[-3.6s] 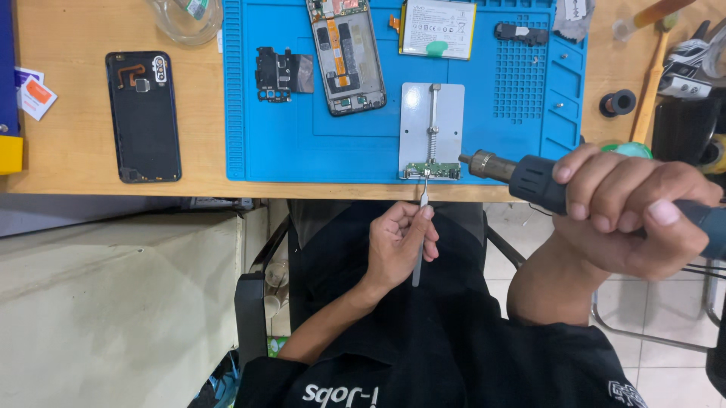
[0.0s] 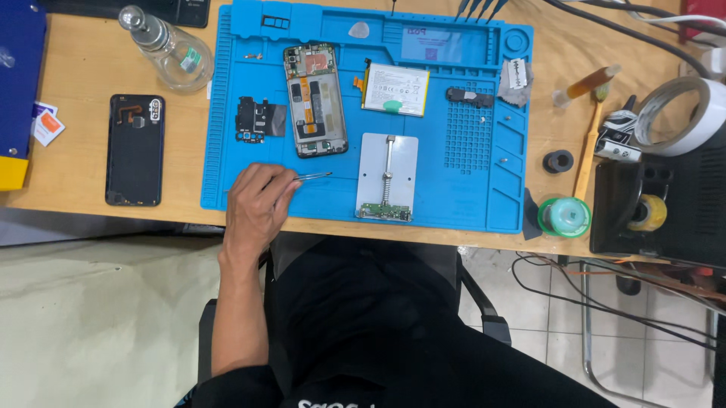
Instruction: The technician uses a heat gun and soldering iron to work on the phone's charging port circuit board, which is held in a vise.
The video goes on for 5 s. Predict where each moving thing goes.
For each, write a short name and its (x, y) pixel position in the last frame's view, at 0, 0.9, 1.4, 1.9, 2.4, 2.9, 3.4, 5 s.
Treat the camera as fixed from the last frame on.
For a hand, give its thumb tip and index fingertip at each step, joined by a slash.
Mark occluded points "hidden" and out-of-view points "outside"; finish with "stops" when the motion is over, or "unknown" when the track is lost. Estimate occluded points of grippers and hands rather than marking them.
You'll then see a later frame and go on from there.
metal tweezers: (293, 179) (286, 180) (285, 177) (269, 176) (261, 188) (250, 190) stops
tiny metal charging port: (330, 173) (324, 174) (325, 170) (314, 172) stops
left hand: (299, 182)/(299, 179) (297, 180)/(299, 178) (292, 178)/(296, 171) (275, 179)/(277, 171) (269, 191)/(273, 183) (297, 210)/(286, 195) (304, 214)/(295, 204) (304, 211)/(299, 199)

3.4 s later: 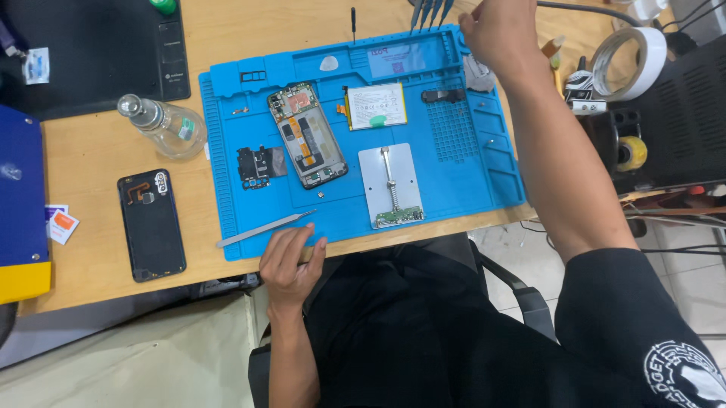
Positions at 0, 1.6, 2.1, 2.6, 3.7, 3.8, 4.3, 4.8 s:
teal desoldering wick spool: (563, 174) (563, 174) (563, 174) (563, 174) (455, 253) (432, 267) (408, 275) (405, 277)
black soldering iron: hidden hidden hidden (698, 286) (530, 276) (508, 284) (481, 286) (483, 286)
left hand: (325, 237)/(313, 230) (324, 233)/(316, 223) (322, 223)/(317, 215) (500, 210)/(499, 184) (471, 268)/(469, 232) (448, 278)/(445, 244) (421, 290)/(415, 260) (418, 292)/(413, 264)

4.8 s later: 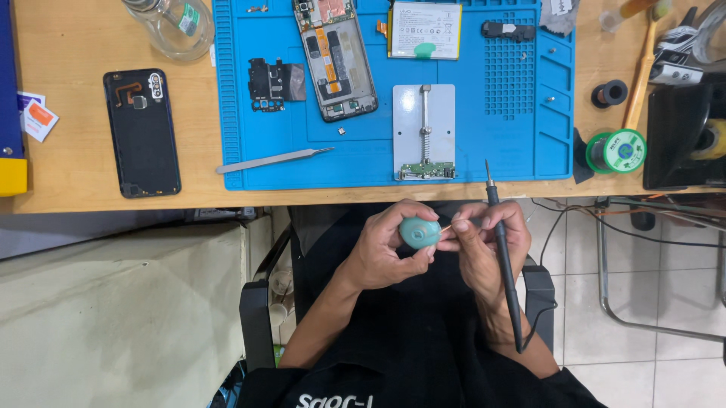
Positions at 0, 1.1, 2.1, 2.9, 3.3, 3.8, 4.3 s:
teal desoldering wick spool: (420, 232) (409, 242) (403, 241) (396, 196) (400, 195) (407, 198) (408, 199)
black soldering iron: (505, 255) (510, 254) (504, 268) (507, 236) (498, 233) (490, 241) (487, 242)
left hand: (434, 251)/(434, 220) (435, 241)/(442, 241) (436, 247)/(441, 244) (416, 216)/(416, 189) (422, 208)/(422, 182) (432, 207)/(423, 180) (433, 207)/(421, 179)
right hand: (464, 218)/(486, 222) (454, 243)/(481, 236) (447, 246)/(483, 241) (519, 229)/(490, 194) (453, 200)/(464, 205) (441, 196)/(453, 196) (435, 194)/(444, 197)

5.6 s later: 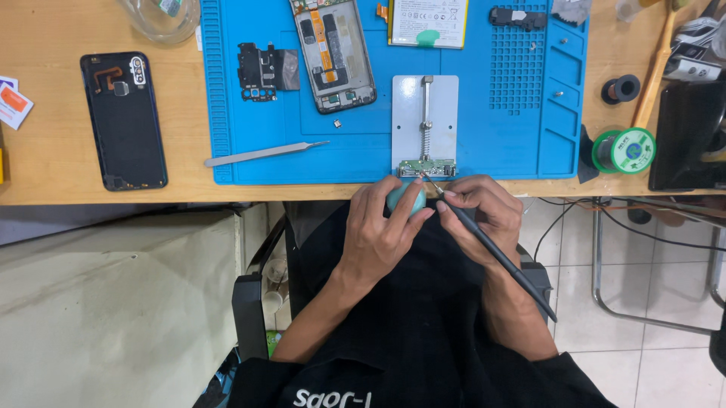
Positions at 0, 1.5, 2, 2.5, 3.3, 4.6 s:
teal desoldering wick spool: (406, 201) (410, 199) (413, 200) (421, 196) stops
right hand: (438, 197)/(448, 198) (441, 195)/(450, 198) (451, 202)/(461, 203) (450, 197)/(461, 199) stops

